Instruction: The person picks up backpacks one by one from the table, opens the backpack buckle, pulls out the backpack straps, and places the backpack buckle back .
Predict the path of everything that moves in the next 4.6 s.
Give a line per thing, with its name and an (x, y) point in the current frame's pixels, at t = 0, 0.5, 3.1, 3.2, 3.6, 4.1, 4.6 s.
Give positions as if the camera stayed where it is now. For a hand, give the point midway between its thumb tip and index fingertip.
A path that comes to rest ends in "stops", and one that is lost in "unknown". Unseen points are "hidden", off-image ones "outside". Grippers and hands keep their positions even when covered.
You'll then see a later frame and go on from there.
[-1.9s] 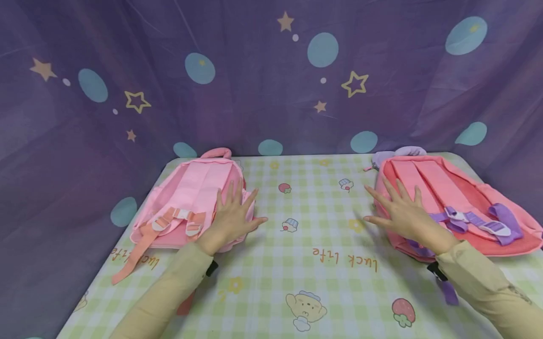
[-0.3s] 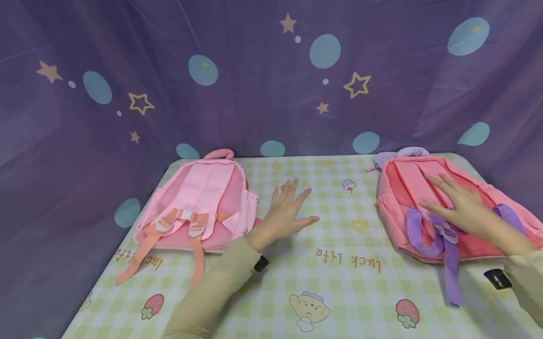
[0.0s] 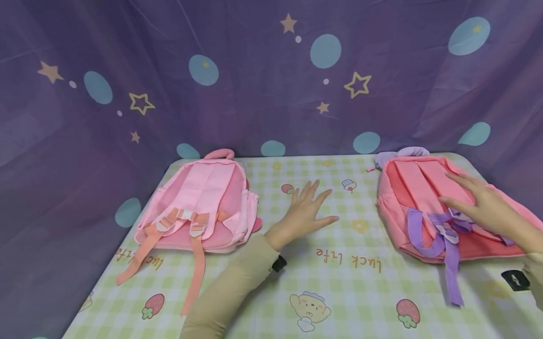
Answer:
coral pink backpack with purple straps: (450, 206) (450, 206) (441, 208) (438, 208) (429, 208) (414, 209) (397, 211)
left hand: (328, 204) (358, 205) (389, 228) (387, 229) (379, 229) (363, 229) (346, 230)
right hand: (439, 186) (470, 186) unknown

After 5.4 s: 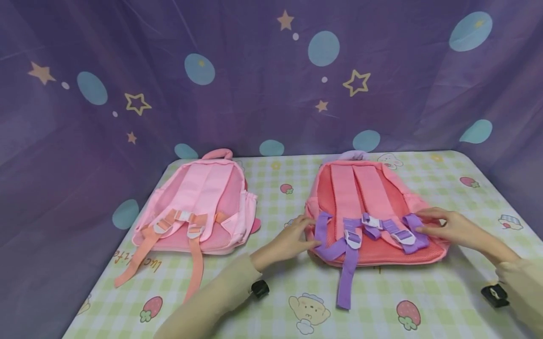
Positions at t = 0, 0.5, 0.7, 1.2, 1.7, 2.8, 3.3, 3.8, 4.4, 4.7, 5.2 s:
coral pink backpack with purple straps: (368, 212) (350, 212) (345, 212) (333, 211) (323, 210) stops
left hand: (314, 233) (296, 234) (291, 234) (279, 232) (268, 229) (283, 211) (304, 212) (311, 216) stops
right hand: (411, 222) (392, 223) (386, 223) (374, 224) (363, 223) (349, 214) (334, 216) (326, 218) (321, 220) stops

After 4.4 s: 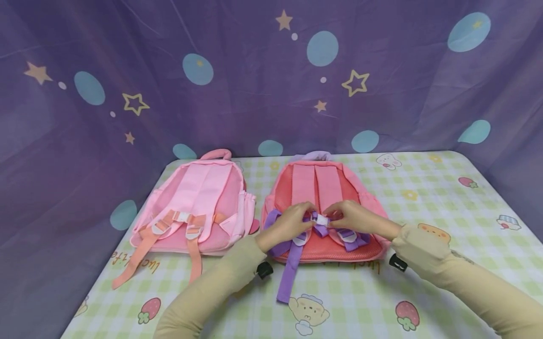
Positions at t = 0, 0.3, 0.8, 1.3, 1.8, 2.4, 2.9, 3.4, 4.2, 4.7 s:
left hand: (310, 216) (311, 217) (312, 218) (312, 215) (312, 214) (310, 215) (306, 213) (302, 211) (298, 207) (296, 207)

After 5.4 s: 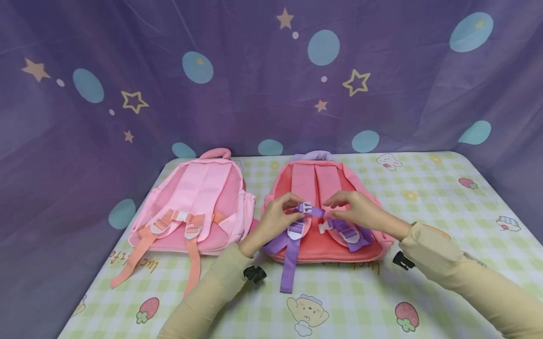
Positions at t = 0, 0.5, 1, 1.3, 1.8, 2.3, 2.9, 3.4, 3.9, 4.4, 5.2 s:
right hand: (321, 209) (312, 208) (311, 210) (311, 210) (309, 209) (310, 209) (312, 210) (310, 209) (314, 209) (318, 209) (313, 210)

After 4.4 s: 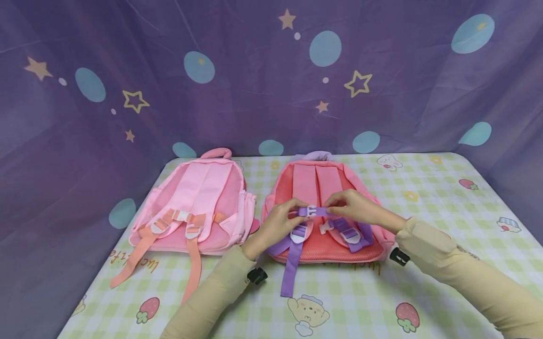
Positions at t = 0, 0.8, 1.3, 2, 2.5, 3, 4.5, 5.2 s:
right hand: (319, 209) (314, 210) (313, 210) (320, 209) (318, 208) (313, 209) (313, 207) (308, 211)

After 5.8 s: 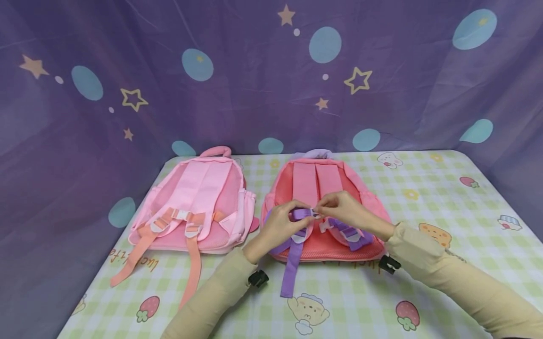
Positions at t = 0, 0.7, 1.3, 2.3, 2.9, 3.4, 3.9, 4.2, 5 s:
left hand: (306, 214) (302, 213) (302, 217) (303, 229) (308, 237) (309, 227) (308, 216) stops
right hand: (308, 211) (309, 212) (312, 211) (316, 211) (317, 215) stops

